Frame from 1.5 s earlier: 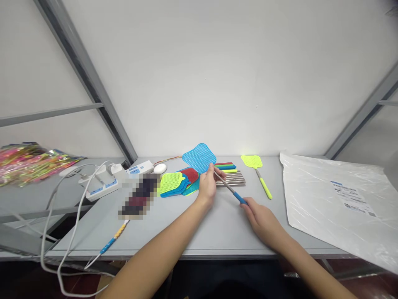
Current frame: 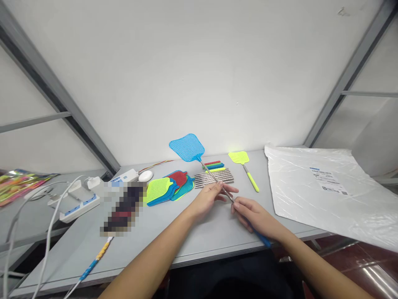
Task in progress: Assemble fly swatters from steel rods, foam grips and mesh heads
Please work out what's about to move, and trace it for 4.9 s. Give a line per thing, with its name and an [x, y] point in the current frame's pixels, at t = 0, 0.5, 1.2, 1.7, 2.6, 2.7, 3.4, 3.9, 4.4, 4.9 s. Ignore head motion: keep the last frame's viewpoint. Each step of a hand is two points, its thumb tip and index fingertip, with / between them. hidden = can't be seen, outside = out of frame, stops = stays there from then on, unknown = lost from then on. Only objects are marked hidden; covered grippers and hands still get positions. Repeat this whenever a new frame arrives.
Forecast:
blue telescopic fly swatter: [218, 184] [224, 189] [205, 186] [209, 177] [173, 168] [167, 171] [153, 164] [161, 167] [155, 162] [159, 164]
left hand: [224, 182]/[236, 191] [219, 176]/[229, 189] [184, 160]/[190, 170] [220, 179]/[226, 189] [212, 166]/[214, 183] [208, 165]/[208, 182] [197, 163]/[201, 178] [198, 164]/[198, 179] [185, 160]/[188, 174] [196, 162]/[198, 176]
right hand: [235, 202]/[234, 213] [234, 197]/[238, 211] [231, 204]/[236, 216] [233, 199]/[237, 210] [223, 175]/[226, 179] [222, 174]/[226, 178] [229, 174]/[233, 178] [232, 172]/[236, 176] [233, 172]/[236, 176] [233, 172]/[240, 176]

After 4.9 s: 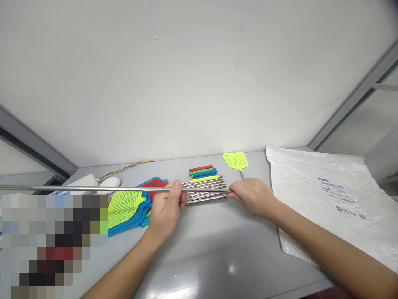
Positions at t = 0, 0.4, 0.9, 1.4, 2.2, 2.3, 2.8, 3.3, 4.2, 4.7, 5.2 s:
blue telescopic fly swatter: [109, 189] [101, 184] [100, 190] [103, 182] [86, 187] [84, 186] [91, 193] [105, 210] [115, 200] [117, 202] [124, 190]
left hand: [176, 180]/[179, 202] [161, 173]/[167, 194] [175, 180]/[181, 198] [162, 172]/[170, 190] [153, 174]/[164, 188] [158, 175]/[167, 187] [182, 182]/[184, 202] [205, 195]/[205, 212] [192, 186]/[194, 204] [191, 186]/[196, 203] [182, 181]/[183, 200]
right hand: [230, 193]/[239, 195] [235, 187]/[244, 190] [236, 186]/[244, 187] [237, 181]/[248, 183] [239, 181]/[248, 182] [238, 183]/[247, 184] [237, 186]/[245, 187] [227, 198]/[238, 196] [235, 191]/[247, 191] [234, 192]/[245, 192] [240, 186]/[252, 188]

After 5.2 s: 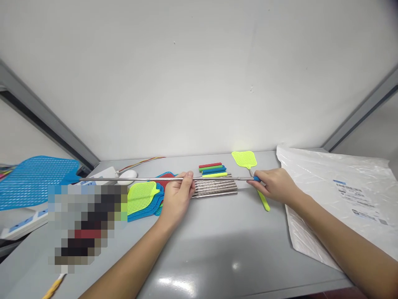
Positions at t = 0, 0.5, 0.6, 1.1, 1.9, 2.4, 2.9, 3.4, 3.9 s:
blue telescopic fly swatter: [143, 179] [144, 194] [147, 196] [162, 180] [187, 184] [200, 192] [217, 175] [221, 190] [224, 185]
left hand: [194, 173]/[194, 191] [215, 187]/[213, 204] [219, 190]/[216, 206] [182, 174]/[193, 190] [198, 178]/[212, 185] [211, 189]/[221, 180] [154, 161]/[161, 169] [187, 169]/[184, 177] [191, 170]/[186, 164]
right hand: [249, 182]/[261, 185] [237, 195]/[249, 196] [234, 197]/[246, 198] [241, 188]/[252, 191] [240, 190]/[251, 193] [237, 195]/[246, 198] [241, 185]/[252, 190] [237, 193]/[247, 195] [241, 189]/[246, 190]

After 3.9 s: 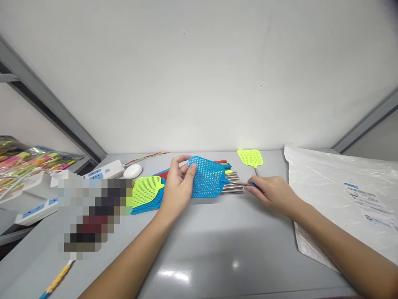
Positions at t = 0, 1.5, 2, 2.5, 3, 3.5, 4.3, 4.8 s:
blue telescopic fly swatter: [230, 183] [236, 174] [261, 167] [255, 171] [252, 173] [257, 174] stops
left hand: [197, 165]/[192, 160] [199, 171]/[196, 155] [197, 175]/[202, 168] [208, 185]/[214, 186] [208, 184]/[213, 186] [208, 185]/[213, 187] [181, 169]/[186, 171] [153, 184]/[157, 177]
right hand: [248, 187]/[252, 189] [249, 180]/[249, 179] [265, 170]/[271, 177] [256, 174]/[262, 180] [250, 173]/[261, 179] [256, 176]/[264, 179] [217, 200]/[221, 199] [213, 207]/[211, 202]

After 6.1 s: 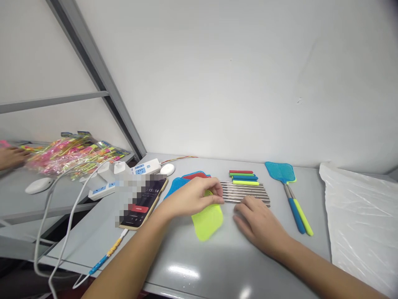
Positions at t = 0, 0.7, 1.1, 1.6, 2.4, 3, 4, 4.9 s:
lime green mesh head: [207, 218] [238, 220] [255, 223] [261, 226] [223, 240] [227, 245] [225, 240] [225, 240]
steel rod: hidden hidden hidden hidden hidden hidden [246, 186] [236, 176]
left hand: [222, 198]/[222, 198] [232, 186]/[231, 191] [236, 202]/[234, 213] [236, 205]/[236, 214] [239, 206]/[235, 215] [247, 222]/[245, 222] [233, 193]/[223, 199] [227, 186]/[222, 195]
right hand: [238, 217]/[236, 217] [249, 205]/[240, 211] [260, 192]/[259, 195] [262, 190]/[260, 199] [248, 205]/[248, 209] [249, 204]/[251, 206] [265, 188]/[259, 181] [252, 193]/[252, 186]

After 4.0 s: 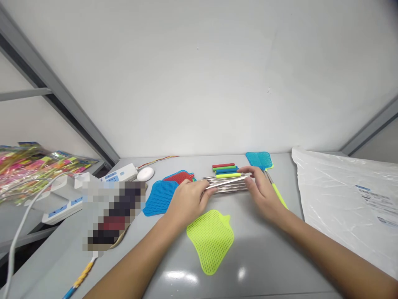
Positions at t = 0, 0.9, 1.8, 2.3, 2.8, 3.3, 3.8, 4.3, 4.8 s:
steel rod: [227, 180] [218, 171] [218, 173] [219, 172] [214, 171] [216, 175] [216, 178] [217, 189] [219, 188]
lime green foam grip: [228, 175] [230, 180] [231, 185] [235, 178] [246, 173] [247, 175] [244, 177] [238, 186] [237, 186]
left hand: [215, 189]/[207, 197] [209, 183]/[205, 192] [210, 183]/[206, 192] [209, 182]/[206, 193] [199, 177]/[201, 175] [198, 179]/[202, 175] [201, 182]/[204, 178] [213, 193]/[213, 188] [216, 192]/[215, 185]
right hand: [245, 179]/[240, 173] [235, 186]/[235, 178] [236, 185]/[236, 182] [242, 179]/[239, 178] [244, 175]/[244, 177] [244, 176]/[244, 177] [242, 179]/[244, 180] [234, 189]/[236, 188] [234, 190]/[237, 188]

